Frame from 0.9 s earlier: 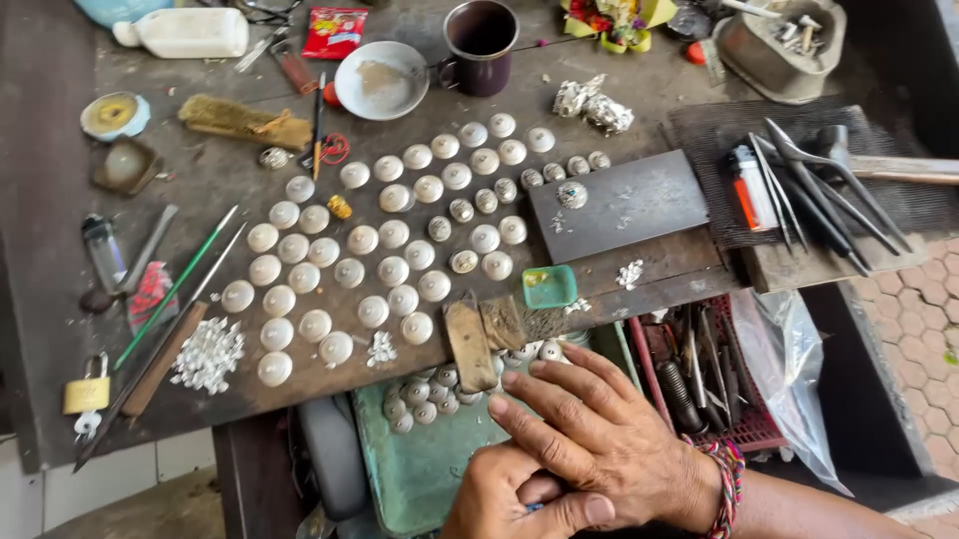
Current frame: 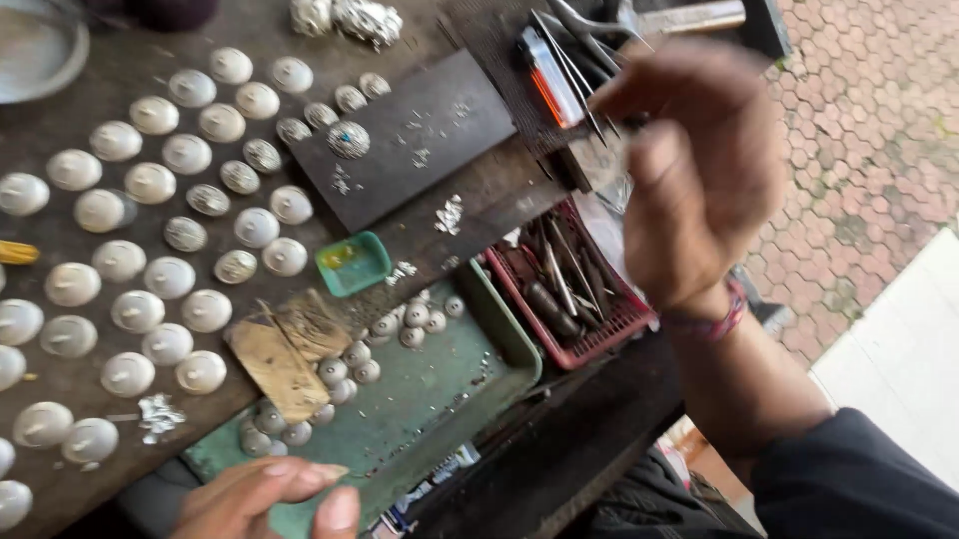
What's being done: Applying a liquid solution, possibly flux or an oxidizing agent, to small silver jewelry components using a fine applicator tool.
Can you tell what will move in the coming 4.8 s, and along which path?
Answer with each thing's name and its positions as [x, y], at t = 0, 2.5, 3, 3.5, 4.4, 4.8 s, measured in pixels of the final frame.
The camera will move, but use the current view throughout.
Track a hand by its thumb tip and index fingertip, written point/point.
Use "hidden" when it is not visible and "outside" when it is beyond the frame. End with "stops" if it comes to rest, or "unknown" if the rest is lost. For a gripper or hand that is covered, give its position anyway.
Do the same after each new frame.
right hand: [638, 148]/[636, 87] [555, 286]/[551, 276] [145, 402]/[104, 390] outside outside outside

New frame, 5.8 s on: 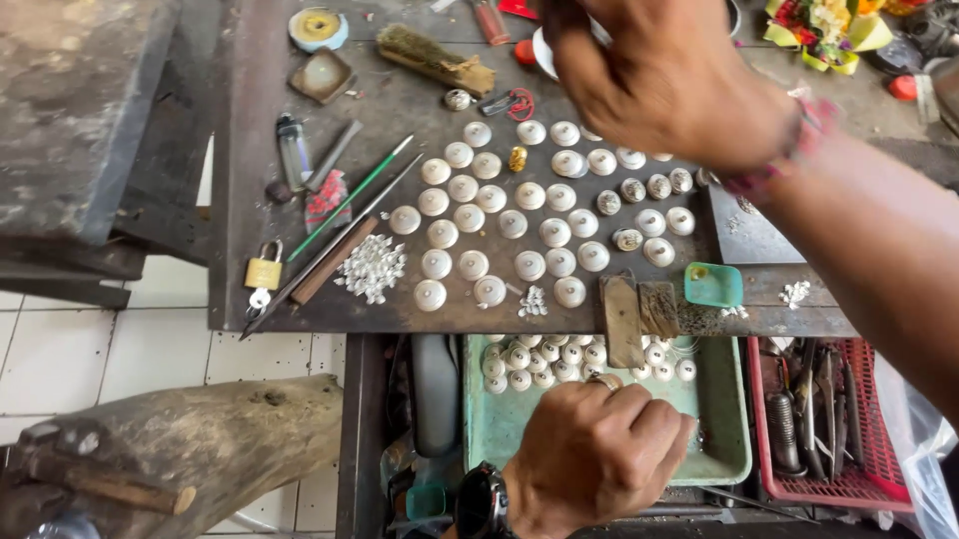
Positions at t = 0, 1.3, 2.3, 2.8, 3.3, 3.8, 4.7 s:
thin black paintbrush with yellow-brown tip: hidden [385, 372] [671, 289] [801, 382] [942, 263] [895, 314] [790, 278]
round white-silver domed jewelry piece: [430, 295] [434, 323] [577, 297] [664, 388] [627, 404] [612, 406] [605, 418]
left hand: [681, 408]/[643, 447] [661, 472]/[659, 466] [688, 422]/[680, 418] [683, 401]/[686, 356] [687, 412]/[666, 365] [662, 413]/[645, 367] [648, 422]/[630, 377]
right hand: [587, 28]/[584, 62] [431, 336]/[436, 337] [610, 331]/[628, 292] [740, 409]/[786, 381] [892, 320]/[921, 316] [827, 318]/[830, 293] [778, 313]/[764, 293]

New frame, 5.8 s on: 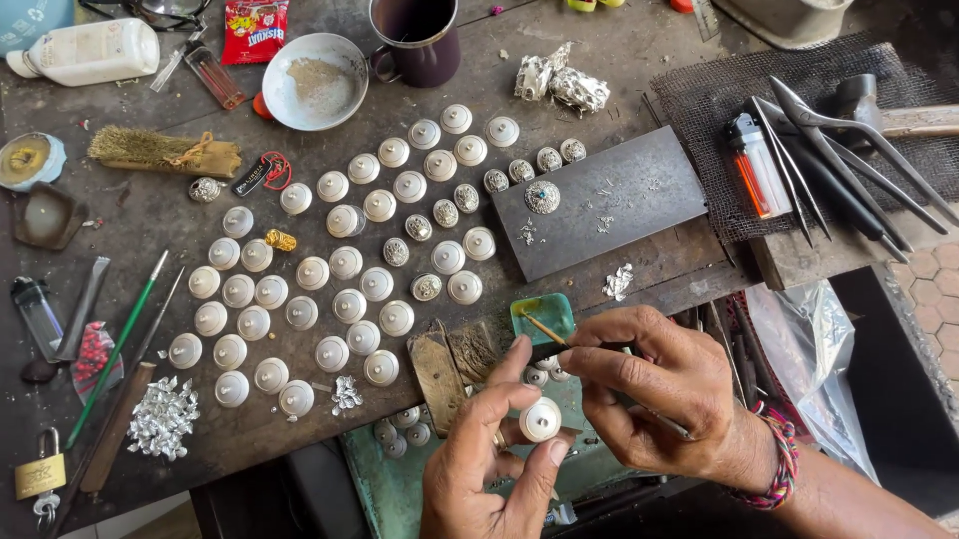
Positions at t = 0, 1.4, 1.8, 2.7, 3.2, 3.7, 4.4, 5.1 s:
thin black paintbrush with yellow-brown tip: [607, 377] [615, 342] [644, 426] [562, 527] [563, 523] [579, 521] [589, 505] [597, 515]
round white-silver domed jewelry piece: [539, 421] [519, 429] [477, 428] [460, 454] [462, 455] [466, 457] [477, 462] [480, 461]
left hand: [562, 436]/[540, 402] [544, 453]/[517, 405] [491, 455]/[474, 395] [473, 488]/[462, 424] [473, 487]/[462, 423] [476, 488]/[465, 427] [489, 495]/[477, 429] [490, 491]/[480, 425]
right hand: [594, 365]/[563, 362] [602, 350]/[582, 336] [609, 414]/[600, 402] [535, 533]/[523, 510] [536, 533]/[527, 514] [546, 528]/[542, 499] [552, 509]/[546, 493] [569, 528]/[548, 509]

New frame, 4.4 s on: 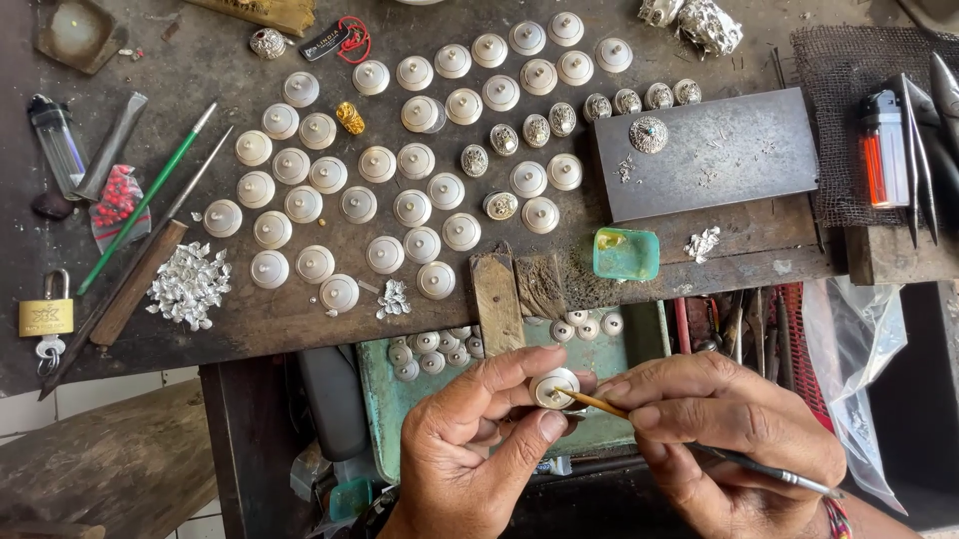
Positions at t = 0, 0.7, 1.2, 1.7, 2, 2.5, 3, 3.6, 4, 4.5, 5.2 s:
thin black paintbrush with yellow-brown tip: [694, 445] [709, 455] outside outside outside [787, 285] [778, 288] [761, 292] [750, 336] [669, 440] [682, 409]
round white-silver domed jewelry piece: [554, 388] [557, 387] [541, 389] [550, 391] [556, 393] [556, 384] [556, 391] [553, 385] [551, 373] [534, 375] [538, 376]
metal tweezers: [917, 157] [917, 157] [917, 157] [936, 136] outside [777, 278] [775, 284] [752, 290] [762, 366] [666, 482] [701, 399]
left hand: [562, 422]/[559, 355] [566, 417]/[561, 352] [549, 422]/[541, 355] [559, 426]/[550, 359] [563, 426]/[553, 357] [564, 416]/[555, 354] [567, 421]/[558, 357] [564, 415]/[552, 355] [572, 396]/[544, 350] [552, 406]/[529, 353] [556, 405]/[531, 353]
right hand: [650, 443]/[641, 427] [679, 463]/[646, 442] outside/[957, 189] outside outside [724, 277]/[726, 260] [714, 283]/[718, 260] [704, 284]/[710, 266] [694, 339]/[697, 318] [626, 466]/[624, 440] [631, 412]/[641, 393]

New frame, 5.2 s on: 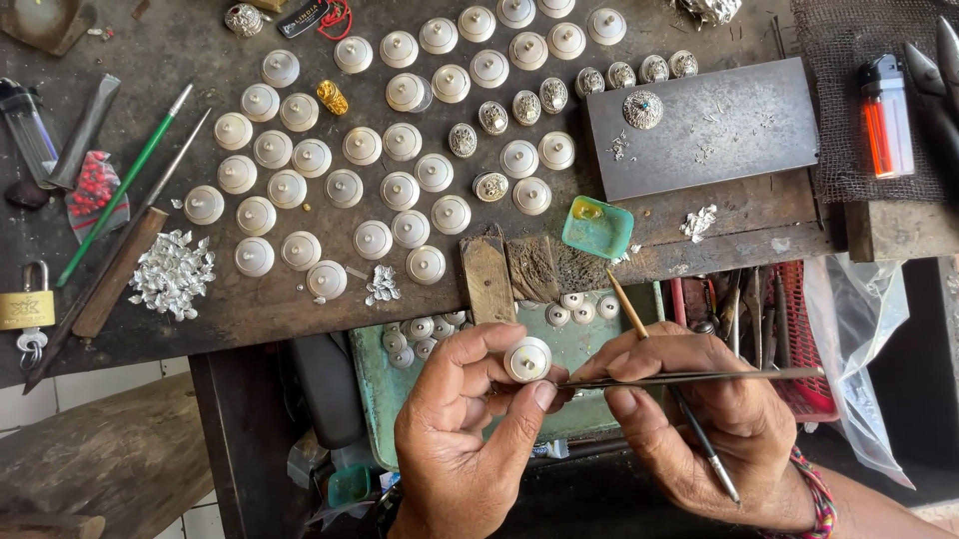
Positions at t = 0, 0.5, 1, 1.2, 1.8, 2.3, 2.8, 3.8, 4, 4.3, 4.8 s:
thin black paintbrush with yellow-brown tip: [673, 389] [672, 368] [667, 367] [667, 363] [665, 394] [668, 392] [668, 395] [671, 392] [674, 386] [678, 376] [669, 363]
metal tweezers: [692, 379] [671, 347] [667, 349] [667, 346] [680, 402] [682, 400] [682, 402] [687, 398] [691, 394] [688, 365] [674, 340]
right hand: [621, 393]/[631, 374] [621, 374]/[621, 352] [612, 376]/[612, 351] [616, 372]/[614, 347] [607, 396]/[637, 395] [612, 399]/[635, 391] [613, 402]/[650, 399] [618, 398]/[695, 393] [617, 396]/[648, 388] [621, 388]/[638, 358] [613, 373]/[615, 346]

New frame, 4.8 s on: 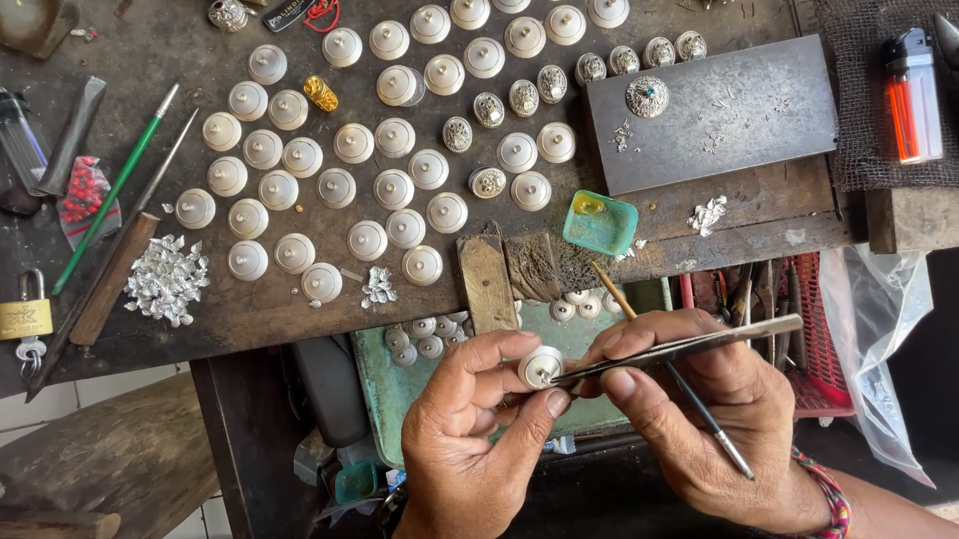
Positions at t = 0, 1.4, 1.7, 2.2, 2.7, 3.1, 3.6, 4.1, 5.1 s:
thin black paintbrush with yellow-brown tip: [673, 371] [668, 374] [666, 377] [668, 377] [677, 369] [687, 358] [674, 356] [670, 355] [672, 366]
round white-silver domed jewelry piece: [539, 367] [515, 356] [517, 359] [513, 355] [517, 356] [527, 359] [537, 365] stops
metal tweezers: [677, 349] [667, 345] [670, 352] [669, 353] [680, 346] [679, 328] [664, 330] [662, 327] [670, 343]
left hand: [561, 396]/[528, 344] [541, 385]/[505, 338] [543, 388]/[510, 339] [537, 383]/[505, 335] [543, 387]/[508, 336] [554, 390]/[518, 334] [559, 397]/[523, 338] stops
right hand: [614, 382]/[616, 354] [608, 383]/[612, 362] [611, 391]/[614, 369] [608, 391]/[611, 366] [618, 382]/[620, 357] [632, 366]/[627, 342] [619, 366]/[614, 342] [615, 363]/[609, 339] [615, 373]/[612, 351]

